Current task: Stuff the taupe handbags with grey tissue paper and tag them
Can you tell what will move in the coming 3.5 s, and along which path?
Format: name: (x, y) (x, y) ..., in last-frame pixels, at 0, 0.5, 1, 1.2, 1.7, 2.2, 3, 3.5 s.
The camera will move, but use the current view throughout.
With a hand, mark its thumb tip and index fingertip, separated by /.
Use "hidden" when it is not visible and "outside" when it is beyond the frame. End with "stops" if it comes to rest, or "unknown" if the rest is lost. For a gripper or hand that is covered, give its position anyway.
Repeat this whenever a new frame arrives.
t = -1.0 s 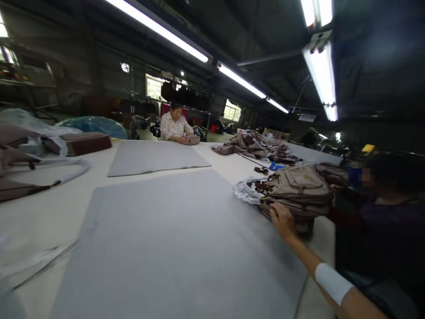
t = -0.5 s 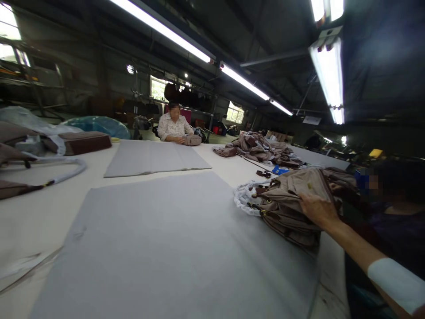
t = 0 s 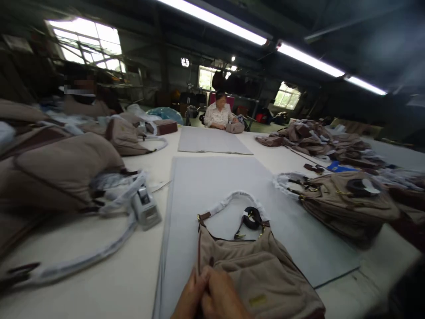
taupe handbag: (256, 275) outside outside outside outside outside outside outside
coiled dark bag strap: (252, 218) (179, 270) (174, 270) (135, 269) (69, 277) stops
grey tissue paper sheet: (246, 204) (246, 204) (246, 204) (246, 204) (246, 204) (243, 215) (236, 211) (231, 208)
left hand: (197, 278)/(206, 266) outside/(83, 302) outside outside outside outside unknown
right hand: (207, 287)/(203, 285) (200, 271)/(197, 265) (177, 284)/(170, 290) (140, 282)/(134, 291) (150, 262)/(150, 261) (243, 275)/(243, 274) (197, 259)/(188, 253) (196, 257)/(202, 258)

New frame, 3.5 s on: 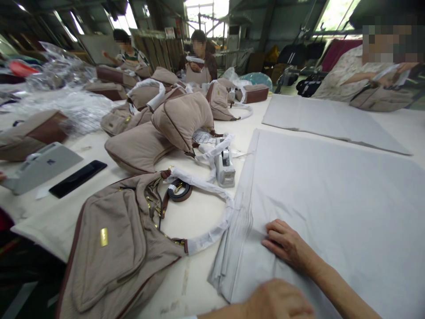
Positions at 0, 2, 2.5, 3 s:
grey tissue paper sheet: (325, 217) (295, 235) (293, 229) (189, 207)
left hand: (306, 315)/(305, 303) (258, 216)/(256, 221) (314, 287)/(301, 258) unknown
right hand: (266, 241)/(272, 247) (368, 293)/(342, 263) (289, 277)/(279, 247) (212, 242)/(206, 231)

